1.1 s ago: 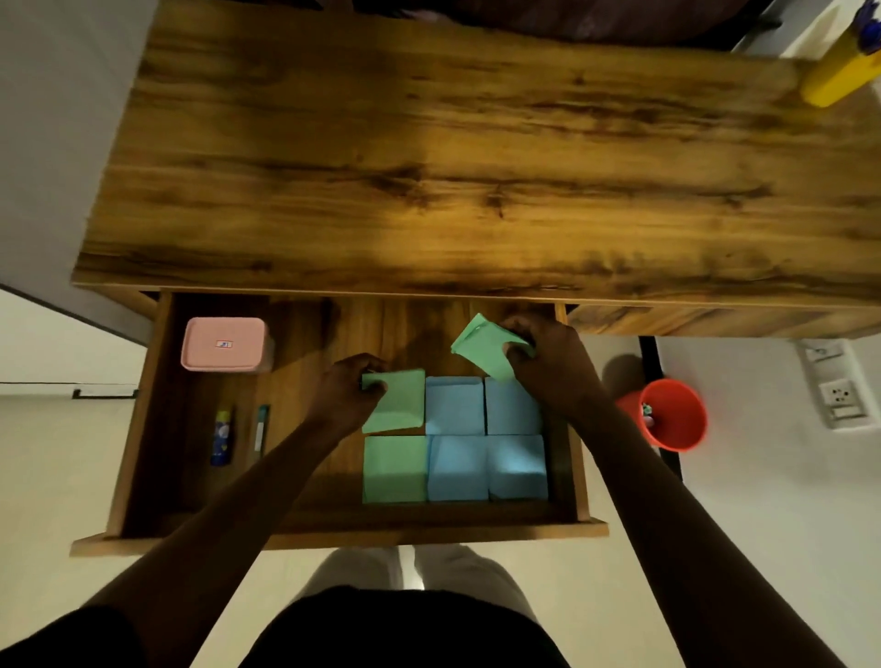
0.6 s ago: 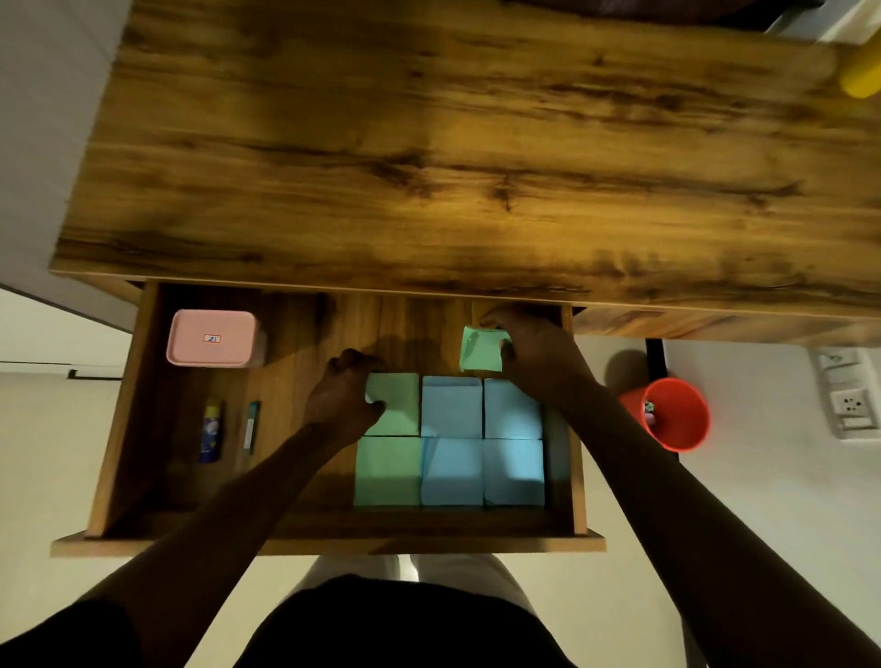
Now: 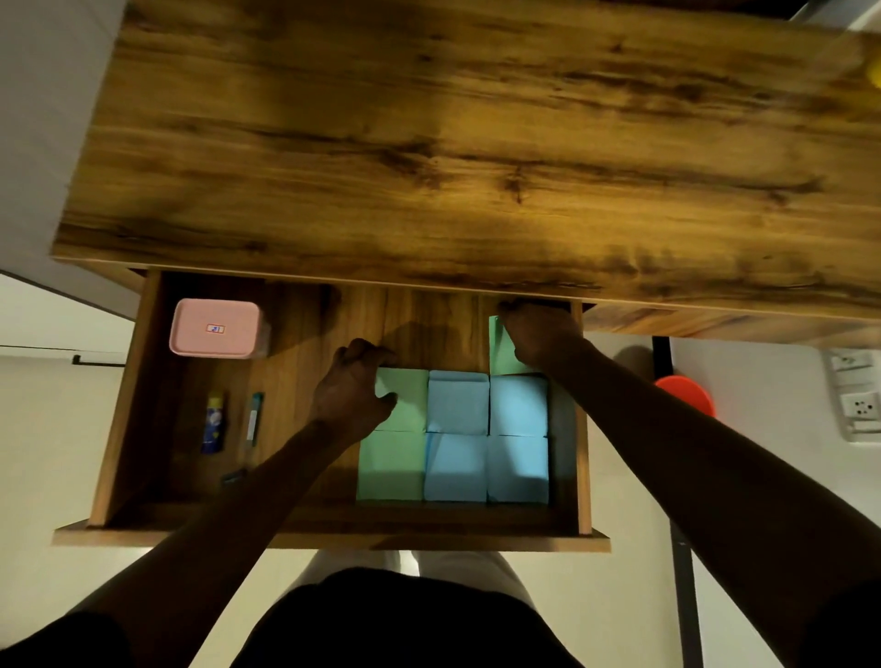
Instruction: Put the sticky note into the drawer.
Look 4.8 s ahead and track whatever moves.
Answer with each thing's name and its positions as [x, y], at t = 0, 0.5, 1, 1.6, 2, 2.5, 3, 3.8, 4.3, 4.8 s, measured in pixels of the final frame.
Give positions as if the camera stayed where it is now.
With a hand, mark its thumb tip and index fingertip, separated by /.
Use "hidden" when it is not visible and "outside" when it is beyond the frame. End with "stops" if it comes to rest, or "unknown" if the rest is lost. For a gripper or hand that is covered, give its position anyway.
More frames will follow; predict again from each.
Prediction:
wooden drawer: [347, 413] [347, 413] [347, 413] [347, 413] [359, 412] [361, 397] [364, 354] [372, 319] [379, 312] [369, 302]
left hand: [397, 397]/[393, 359] [403, 389]/[399, 348] [373, 385]/[378, 346] [312, 526]/[318, 490] [315, 565]/[315, 541] [320, 527]/[317, 512] [327, 436]/[325, 424] [335, 321]/[347, 290] [339, 319]/[348, 249] [340, 291]/[347, 264]
right hand: [522, 333]/[513, 316] [527, 347]/[522, 331] [473, 365]/[478, 349] [388, 524]/[394, 491] [422, 570]/[414, 542] [436, 531]/[416, 512] [440, 447]/[420, 432] [455, 337]/[426, 317] [448, 319]/[437, 276] [453, 287]/[436, 264]

